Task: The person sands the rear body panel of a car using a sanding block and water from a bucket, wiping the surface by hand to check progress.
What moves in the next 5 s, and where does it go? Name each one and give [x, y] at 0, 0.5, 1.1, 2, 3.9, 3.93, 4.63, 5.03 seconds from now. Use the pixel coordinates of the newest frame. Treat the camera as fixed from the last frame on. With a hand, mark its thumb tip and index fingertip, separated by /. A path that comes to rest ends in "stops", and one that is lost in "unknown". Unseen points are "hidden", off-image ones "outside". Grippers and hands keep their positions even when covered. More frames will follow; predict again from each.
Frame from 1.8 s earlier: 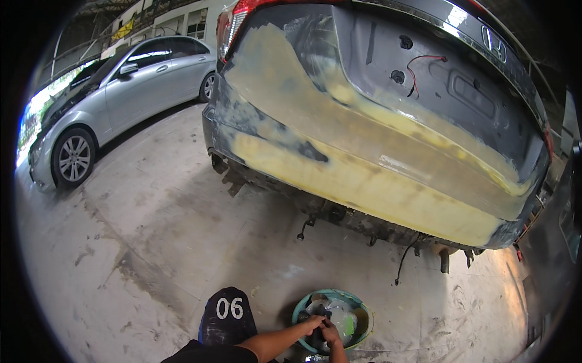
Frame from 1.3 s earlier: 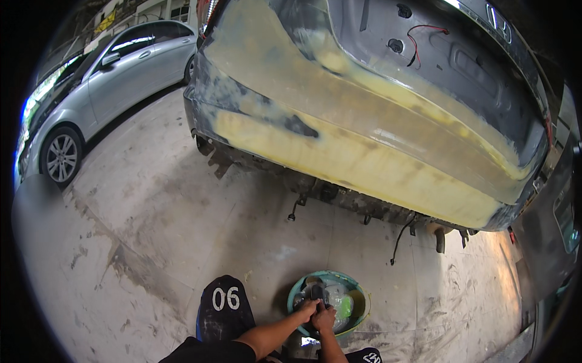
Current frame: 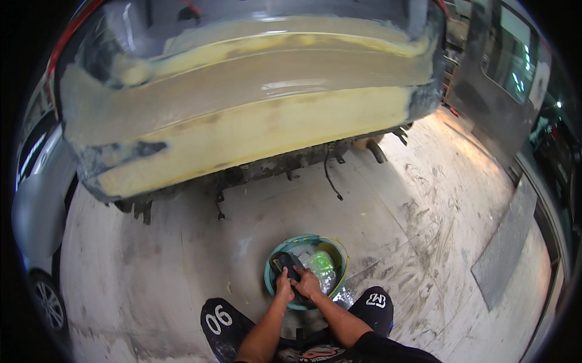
dark sanding block with sandpaper: [288, 267] [288, 267] [287, 266] [288, 265] [306, 275] [306, 275] [289, 271] [295, 270]
left hand: [283, 267]/[290, 270] [281, 267]/[289, 267] [281, 266]/[288, 268] [283, 264]/[290, 264] [297, 268]/[303, 268] [297, 268]/[304, 268] [287, 270]/[297, 264] [285, 267]/[298, 264]
right hand: [289, 281]/[295, 266] [289, 282]/[294, 265] [288, 282]/[294, 264] [298, 272]/[296, 264] [312, 272]/[314, 268] [313, 272]/[315, 268] [299, 287]/[293, 270] [301, 289]/[297, 271]

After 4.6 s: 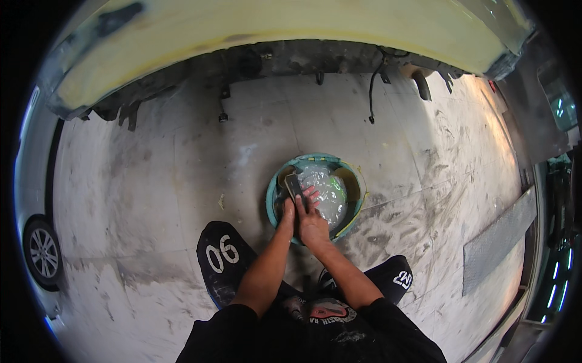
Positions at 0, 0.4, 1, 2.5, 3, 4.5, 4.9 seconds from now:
dark sanding block with sandpaper: [296, 192] [303, 193] [326, 199] hidden hidden hidden hidden
left hand: [293, 191]/[306, 185] [292, 188]/[306, 185] [329, 188]/[313, 186] unknown
right hand: [304, 216]/[302, 195] [306, 218]/[306, 196] [330, 205]/[330, 202] unknown

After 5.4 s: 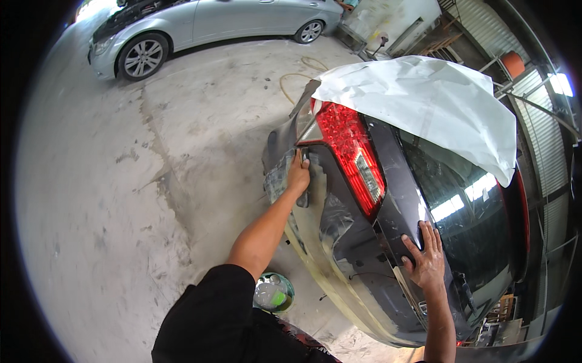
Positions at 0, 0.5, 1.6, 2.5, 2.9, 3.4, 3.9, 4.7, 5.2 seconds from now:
dark sanding block with sandpaper: [304, 171] [330, 178] [325, 189] [321, 188] [316, 174] [332, 193] [324, 205] [317, 210] [309, 195]
left hand: [310, 161]/[301, 149] [326, 173]/[318, 156] [328, 189]/[321, 171] [325, 190]/[321, 172] [323, 173]/[316, 156] [332, 192]/[329, 173] [328, 202]/[321, 185] [322, 211]/[312, 196] [315, 194]/[306, 182]

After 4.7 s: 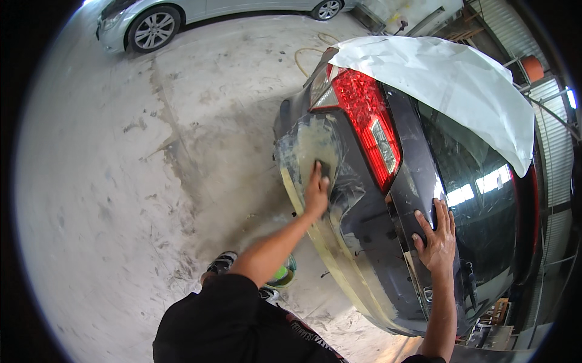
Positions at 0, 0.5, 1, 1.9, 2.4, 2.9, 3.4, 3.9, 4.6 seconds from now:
dark sanding block with sandpaper: [323, 179] [315, 163] [332, 166] [316, 140] [314, 136] [316, 137] [316, 142] [310, 135] [320, 142]
left hand: [327, 179]/[318, 163] [322, 162]/[312, 149] [329, 160]/[321, 145] [321, 134]/[312, 121] [319, 132]/[313, 117] [322, 133]/[313, 119] [321, 134]/[312, 121] [317, 129]/[311, 114] [321, 135]/[316, 120]

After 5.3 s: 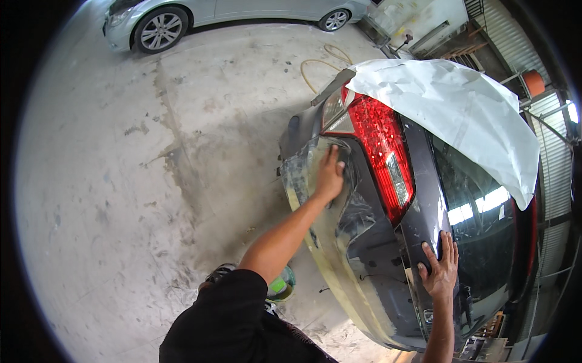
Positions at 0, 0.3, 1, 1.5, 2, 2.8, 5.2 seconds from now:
dark sanding block with sandpaper: [336, 168] [343, 177] [336, 184] [311, 158] [318, 158] [326, 181] [345, 174]
left hand: [338, 159]/[330, 142] [342, 170]/[335, 152] [335, 181]/[329, 164] [322, 159]/[315, 144] [326, 155]/[320, 140] [332, 180]/[325, 164] [344, 167]/[339, 149]

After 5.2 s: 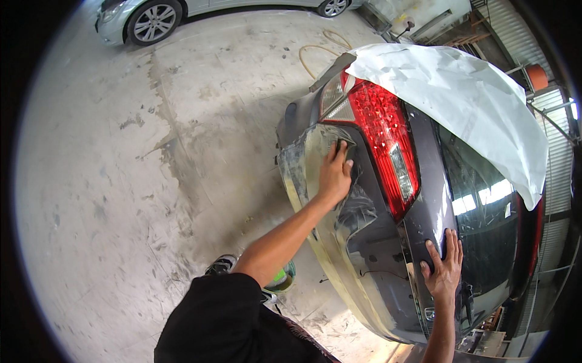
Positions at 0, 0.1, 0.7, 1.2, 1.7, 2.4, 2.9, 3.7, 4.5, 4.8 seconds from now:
dark sanding block with sandpaper: [342, 162] [326, 149] [316, 147] [325, 151] [346, 175] [342, 182] [340, 205] [324, 203] [315, 178] [313, 172]
left hand: [341, 154]/[335, 135] [335, 147]/[328, 128] [325, 141]/[318, 125] [330, 145]/[323, 127] [346, 173]/[342, 152] [348, 184]/[343, 164] [341, 200]/[335, 182] [328, 203]/[319, 188] [323, 178]/[316, 162] [321, 172]/[314, 158]

